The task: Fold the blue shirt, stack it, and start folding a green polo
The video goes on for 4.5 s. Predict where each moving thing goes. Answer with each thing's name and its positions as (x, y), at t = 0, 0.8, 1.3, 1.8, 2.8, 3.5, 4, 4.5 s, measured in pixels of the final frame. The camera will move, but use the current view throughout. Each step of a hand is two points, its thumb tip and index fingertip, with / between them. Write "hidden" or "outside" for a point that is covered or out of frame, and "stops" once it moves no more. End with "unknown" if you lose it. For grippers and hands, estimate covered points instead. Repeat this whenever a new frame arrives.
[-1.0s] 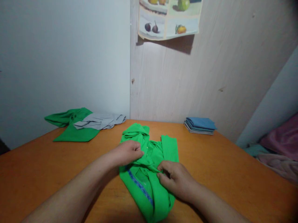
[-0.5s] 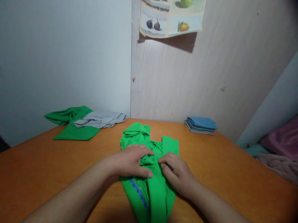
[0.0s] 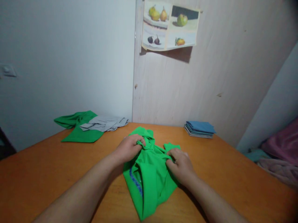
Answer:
green polo shirt with blue collar trim: (151, 170) (154, 170) (157, 168) (158, 170) stops
left hand: (138, 147)/(145, 147) (149, 146)/(150, 143) (158, 153)/(155, 153) unknown
right hand: (169, 160)/(167, 159) (163, 151)/(161, 149) (157, 144)/(162, 151) (162, 144)/(166, 152) (161, 152)/(161, 156) (158, 157)/(159, 158) (159, 157)/(160, 159) (166, 146)/(166, 152)

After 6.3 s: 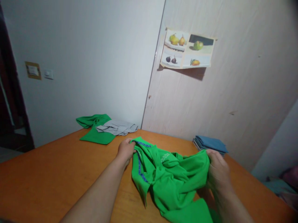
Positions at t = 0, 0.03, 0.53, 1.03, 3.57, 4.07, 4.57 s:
green polo shirt with blue collar trim: (170, 180) (171, 180) (171, 187) (176, 185) (179, 187) (168, 192) (166, 192)
left hand: (136, 143)/(138, 142) (136, 143)/(138, 142) (146, 145)/(144, 145) (157, 184)/(155, 175) (114, 132)/(113, 131) (142, 149)/(137, 148) (140, 151)/(138, 153)
right hand: (206, 152)/(205, 152) (205, 152)/(204, 152) (179, 161)/(178, 156) (188, 157)/(187, 159) unknown

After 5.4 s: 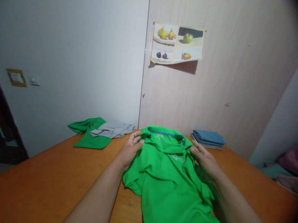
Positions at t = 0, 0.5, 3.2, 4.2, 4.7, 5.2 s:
green polo shirt with blue collar trim: (168, 180) (166, 180) (169, 176) (166, 173) (170, 179) (169, 175)
left hand: (145, 143)/(143, 138) (155, 166)/(154, 164) (154, 161)/(155, 156) (154, 167)/(153, 164) (184, 187)/(182, 182) (181, 187)/(177, 183)
right hand: (191, 148)/(189, 145) (173, 168)/(170, 163) outside outside outside outside

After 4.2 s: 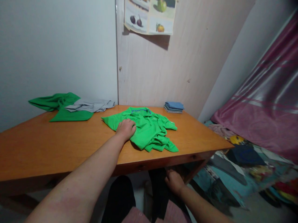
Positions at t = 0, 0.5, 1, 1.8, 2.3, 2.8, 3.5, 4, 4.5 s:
green polo shirt with blue collar trim: (145, 129) (148, 129) (147, 128) (147, 128) (147, 129) (147, 129) (148, 130) (148, 131) (152, 128)
left hand: (136, 127)/(136, 126) (156, 131)/(155, 130) (155, 132)/(153, 132) (155, 132)/(152, 133) (154, 133)/(152, 133) (154, 133)/(152, 134) (154, 133)/(151, 134) (147, 125)/(146, 128) (136, 125)/(136, 123)
right hand: (168, 179)/(167, 178) (166, 181)/(165, 179) (166, 187)/(164, 188) (168, 179)/(167, 181) (170, 189)/(165, 186) unknown

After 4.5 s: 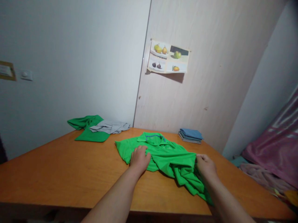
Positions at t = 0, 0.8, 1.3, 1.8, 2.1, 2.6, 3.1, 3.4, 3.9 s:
green polo shirt with blue collar trim: (165, 160) (162, 158) (162, 157) (161, 160) (161, 160) (161, 157) (160, 164) (162, 169) (159, 171)
left hand: (148, 154)/(148, 150) (153, 168)/(154, 163) (145, 149)/(147, 149) unknown

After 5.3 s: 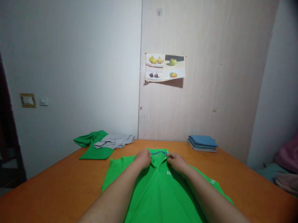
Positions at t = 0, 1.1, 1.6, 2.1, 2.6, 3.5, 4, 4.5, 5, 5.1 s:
left hand: (149, 159)/(151, 158) (152, 161)/(156, 162) (153, 168)/(156, 168) (155, 169)/(156, 169) (155, 166)/(158, 167) (158, 164)/(158, 164) (159, 163)/(158, 163) (158, 164)/(156, 162) stops
right hand: (167, 161)/(165, 160) (167, 163)/(167, 151) (164, 165)/(164, 165) (163, 170)/(162, 170) (162, 167)/(161, 169) stops

